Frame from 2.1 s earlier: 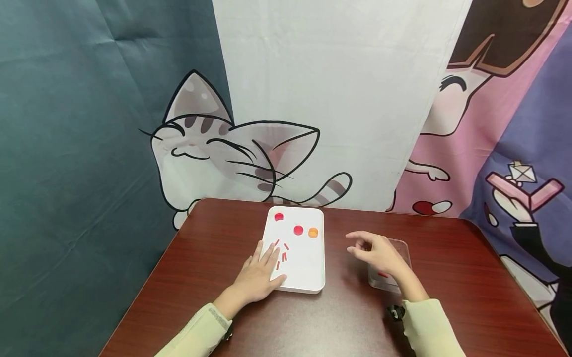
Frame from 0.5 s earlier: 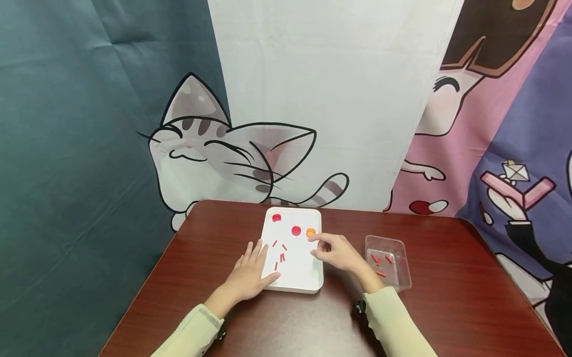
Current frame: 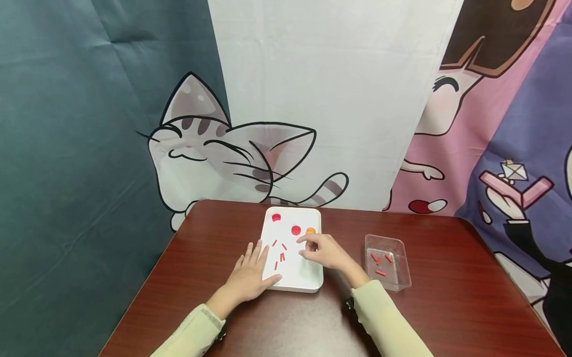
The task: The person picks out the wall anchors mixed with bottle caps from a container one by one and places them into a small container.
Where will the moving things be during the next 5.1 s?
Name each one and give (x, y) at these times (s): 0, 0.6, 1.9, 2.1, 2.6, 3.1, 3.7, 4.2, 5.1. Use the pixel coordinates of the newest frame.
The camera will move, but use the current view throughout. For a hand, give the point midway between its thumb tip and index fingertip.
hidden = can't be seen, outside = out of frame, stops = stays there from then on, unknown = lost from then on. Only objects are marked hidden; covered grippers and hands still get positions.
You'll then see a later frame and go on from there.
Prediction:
red wall anchor: (283, 257) (283, 257) (283, 257) (283, 257) (283, 257) (283, 256) (286, 254) (295, 251) (309, 250)
right hand: (299, 250) (291, 252) (283, 259) (283, 260) (282, 260) (282, 260) (285, 257) (293, 255) (308, 254)

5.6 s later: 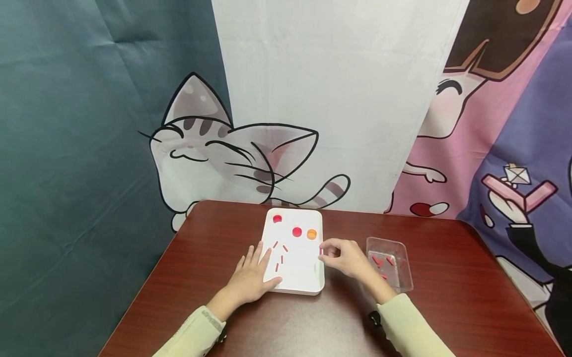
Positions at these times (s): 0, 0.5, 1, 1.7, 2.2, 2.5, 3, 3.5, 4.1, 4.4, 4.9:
red wall anchor: (322, 252) (333, 251) (345, 252) (364, 254) (377, 255) (383, 256) (390, 258) (395, 258) (398, 259) (388, 278) (388, 278)
right hand: (319, 255) (333, 255) (345, 256) (364, 258) (378, 260) (384, 262) (392, 263) (397, 263) (399, 263) (399, 261) (385, 256)

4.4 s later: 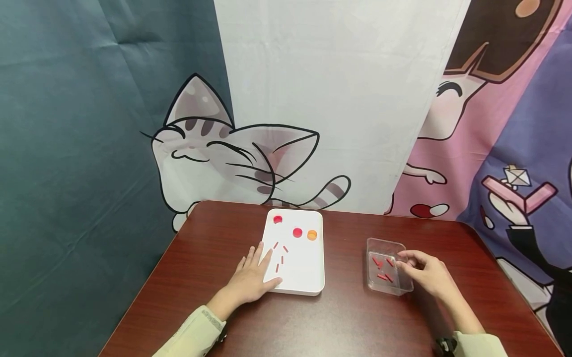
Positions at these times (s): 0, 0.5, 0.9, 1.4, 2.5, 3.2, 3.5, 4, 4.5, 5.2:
right hand: (399, 262) (386, 257) (376, 255) (364, 253) (334, 251) (319, 252) (313, 254) (305, 254) (296, 255) (288, 257)

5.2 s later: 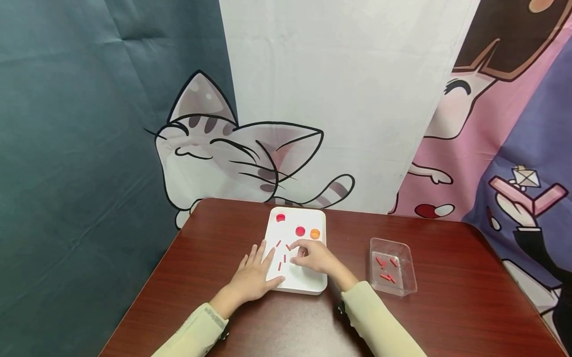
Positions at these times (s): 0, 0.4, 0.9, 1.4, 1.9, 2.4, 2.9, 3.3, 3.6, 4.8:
red wall anchor: (285, 259) (285, 259) (285, 259) (285, 259) (285, 257) (285, 257) (285, 258) (286, 258) (291, 258) (336, 248)
right hand: (290, 256) (287, 257) (286, 258) (284, 260) (284, 261) (284, 262) (284, 261) (286, 262) (290, 262) (335, 252)

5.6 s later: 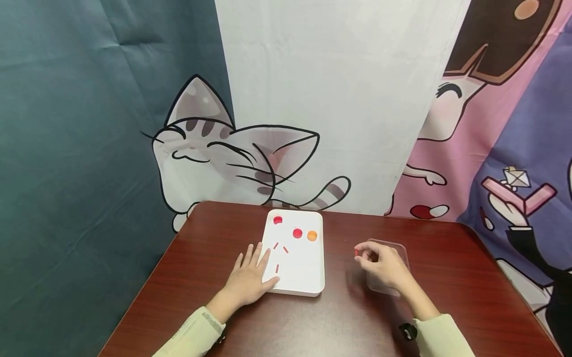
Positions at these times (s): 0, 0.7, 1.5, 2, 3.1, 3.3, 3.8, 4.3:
red wall anchor: (357, 253) (377, 256) (392, 257) (396, 258) (387, 266) stops
right hand: (357, 257) (380, 260) (393, 262) (398, 263) (391, 259) (386, 258) (370, 254) (354, 252)

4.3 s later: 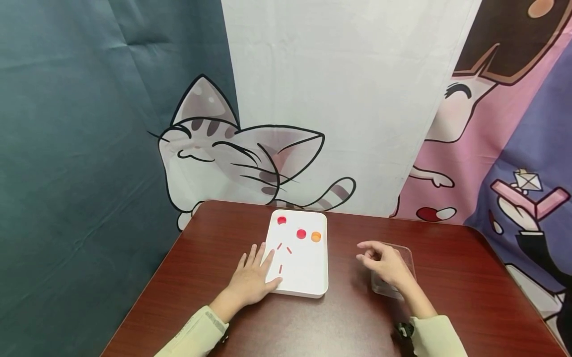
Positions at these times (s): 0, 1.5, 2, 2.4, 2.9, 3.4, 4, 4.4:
right hand: (358, 254) (315, 255) (305, 258) (297, 260) (286, 266) (281, 269) stops

